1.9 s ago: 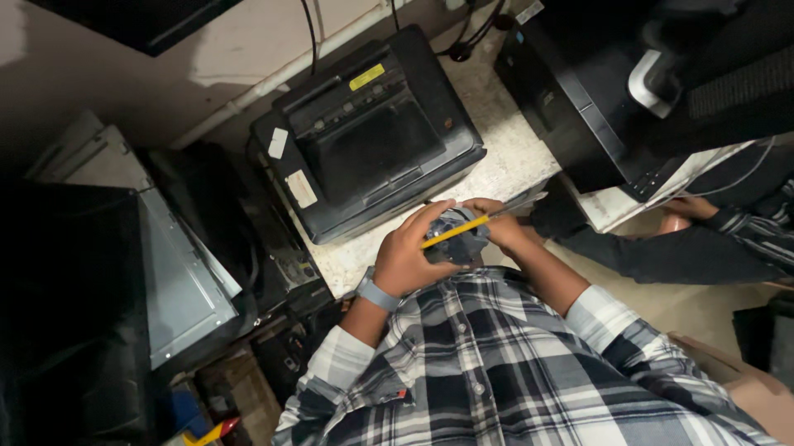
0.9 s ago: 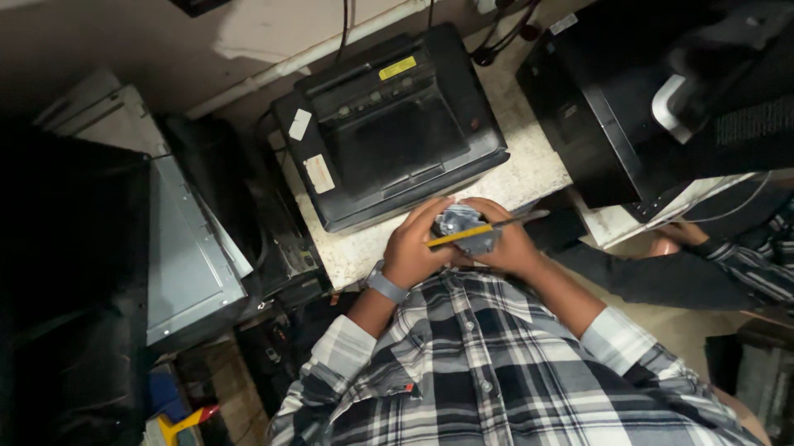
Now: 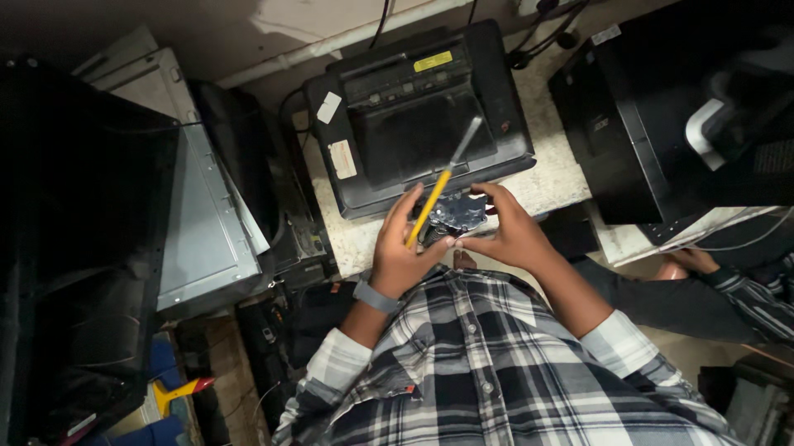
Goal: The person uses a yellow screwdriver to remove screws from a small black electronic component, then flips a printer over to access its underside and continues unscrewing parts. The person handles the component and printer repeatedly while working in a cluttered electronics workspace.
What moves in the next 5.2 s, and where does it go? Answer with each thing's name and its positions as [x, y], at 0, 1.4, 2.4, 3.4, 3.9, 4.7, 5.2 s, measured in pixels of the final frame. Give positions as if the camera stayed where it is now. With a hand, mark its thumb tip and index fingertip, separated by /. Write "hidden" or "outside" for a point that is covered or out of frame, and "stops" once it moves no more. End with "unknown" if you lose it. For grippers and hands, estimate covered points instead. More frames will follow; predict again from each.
yellow screwdriver: [429, 207] [660, 239] [597, 228] [544, 225] [591, 221] stops
left hand: [450, 240]/[420, 187] [444, 241]/[418, 218] [464, 240]/[454, 194] stops
right hand: [460, 246]/[473, 184] [694, 242]/[750, 195] [594, 229]/[625, 189] [538, 239]/[524, 202] [582, 228]/[602, 193] [576, 219]/[593, 186] [579, 223]/[594, 188]

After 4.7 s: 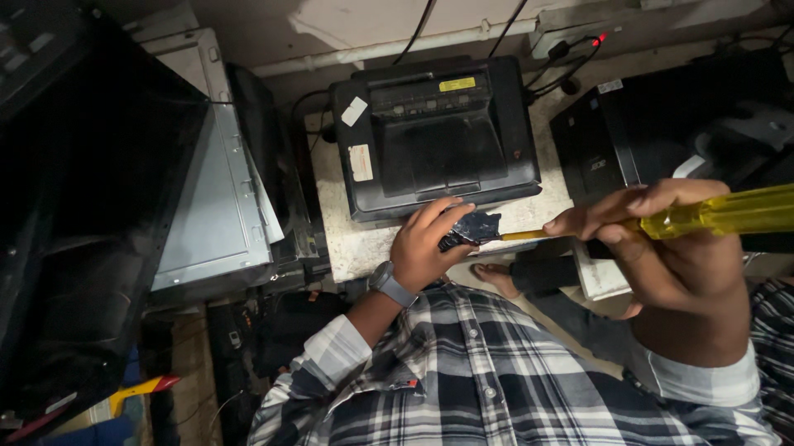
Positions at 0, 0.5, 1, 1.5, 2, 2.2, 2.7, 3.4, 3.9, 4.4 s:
yellow screwdriver: [623, 229] [624, 229] [627, 230] [629, 229] [617, 221] [617, 203] [609, 194] [601, 185] [574, 202] [581, 183]
right hand: [611, 231]/[637, 200] [612, 235]/[636, 202] [616, 232]/[641, 203] [619, 234]/[646, 201] [684, 244]/[682, 182] [705, 214]/[639, 184] [740, 195]/[630, 190] [684, 153]/[609, 166] [693, 206]/[596, 172] [695, 175]/[610, 140]

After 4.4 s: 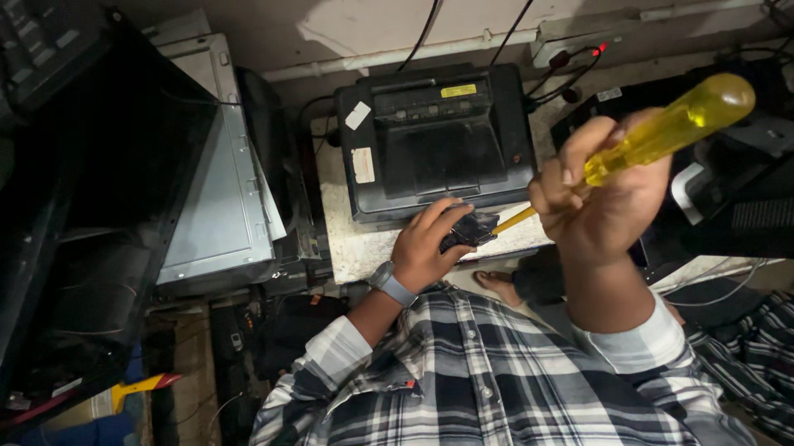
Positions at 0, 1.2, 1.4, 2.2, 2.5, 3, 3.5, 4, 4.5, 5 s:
yellow screwdriver: [583, 177] [574, 185] [582, 184] [573, 184] [570, 182] [549, 167] [585, 156] [500, 243] [474, 275] [526, 214]
small black cartridge component: [470, 230] [470, 229] [469, 229] [468, 232] [468, 232] [473, 236] [476, 240] [468, 248] [476, 232] [469, 242]
left hand: [473, 252]/[470, 206] [473, 251]/[470, 204] [472, 251]/[469, 205] [471, 253]/[468, 207] [471, 254]/[468, 212] [476, 252]/[482, 237] [479, 249]/[479, 245] [478, 250]/[472, 240] [472, 246]/[463, 244] [470, 242]/[468, 232]
right hand: [693, 168]/[610, 136] [628, 182]/[568, 184] [587, 199]/[553, 178] [544, 211]/[508, 194] [545, 214]/[525, 201] [532, 204]/[509, 189] [575, 191]/[544, 184] [485, 259]/[490, 252] [480, 261]/[477, 243] [544, 182]/[554, 196]

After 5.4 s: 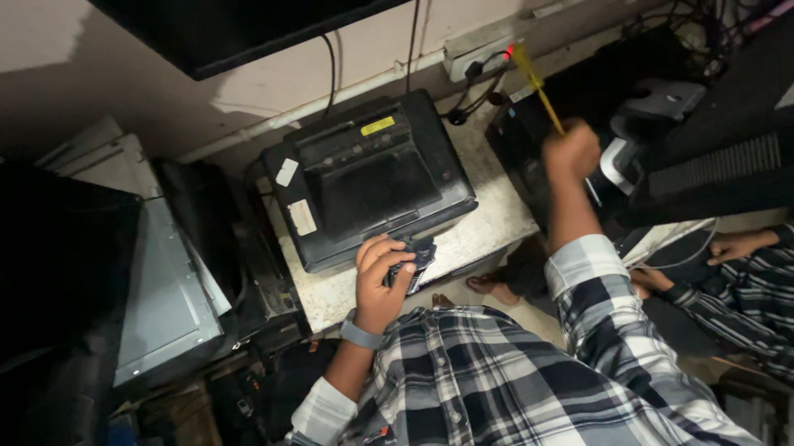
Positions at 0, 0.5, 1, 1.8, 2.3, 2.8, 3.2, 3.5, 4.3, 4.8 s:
yellow screwdriver: [547, 105] [559, 114] [534, 135] [413, 160] [408, 163] [408, 162] [413, 156] [390, 178] [399, 167] [413, 148]
small black cartridge component: [412, 259] [408, 260] [408, 257] [396, 259] stops
left hand: [412, 265]/[410, 258] [424, 278]/[378, 234] [418, 277]/[384, 234] stops
right hand: [558, 127]/[565, 119] [556, 124]/[568, 119] [508, 171]/[486, 181] [400, 200]/[381, 206] [398, 202]/[377, 210] [399, 201]/[377, 210] [402, 199]/[380, 207] [387, 206]/[367, 214] [401, 194]/[380, 212] [393, 194]/[393, 190]

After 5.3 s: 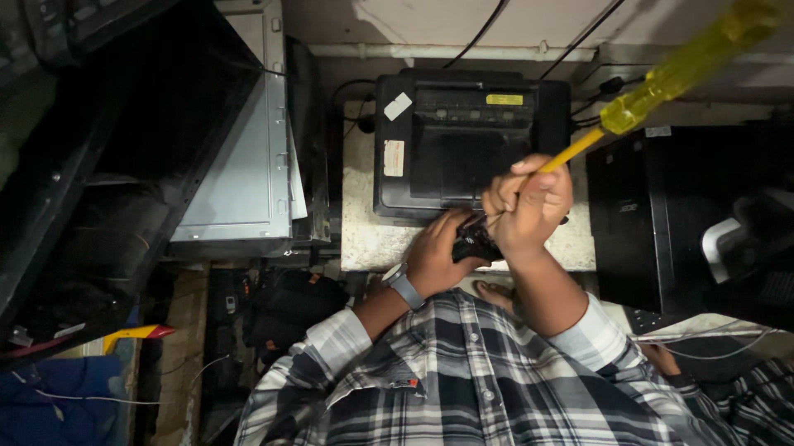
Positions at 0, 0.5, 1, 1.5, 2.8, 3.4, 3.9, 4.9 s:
yellow screwdriver: [584, 144] [544, 123] [575, 152] [594, 140] [587, 171] [585, 161] [556, 144] [540, 147]
right hand: [550, 182]/[520, 172] [535, 153]/[503, 182] [543, 175]/[561, 111] [644, 108]/[624, 78] [706, 138]/[605, 152] [562, 169]/[568, 160] [540, 178]/[515, 158] [501, 194]/[496, 180]

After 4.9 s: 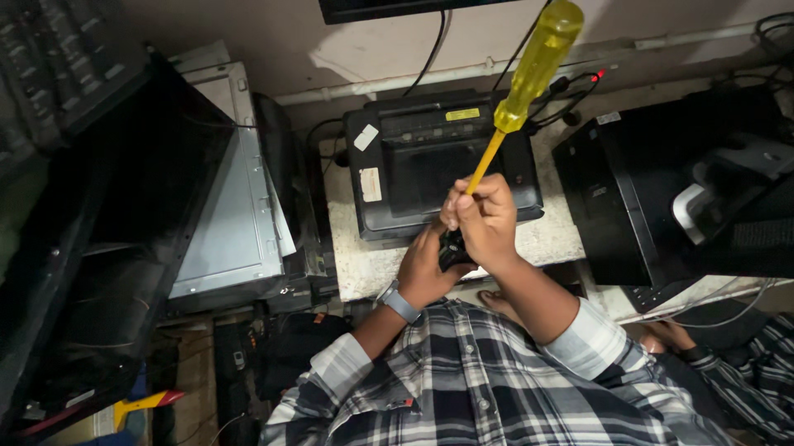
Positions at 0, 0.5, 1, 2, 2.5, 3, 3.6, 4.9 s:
yellow screwdriver: [491, 151] [478, 144] [459, 144] [427, 191] [398, 234] [389, 257] [408, 265] [412, 273]
left hand: [475, 269]/[452, 219] [475, 267]/[450, 221] [475, 268]/[451, 225] [475, 268]/[450, 219] [473, 262]/[468, 233] [465, 264]/[450, 227] [472, 267]/[452, 224] [474, 267]/[456, 224]
right hand: [465, 199]/[460, 187] [466, 198]/[450, 189] [460, 201]/[440, 197] [457, 220]/[464, 209] [453, 246]/[451, 230] [453, 249]/[444, 233] [458, 241]/[455, 229] [459, 251]/[460, 235]

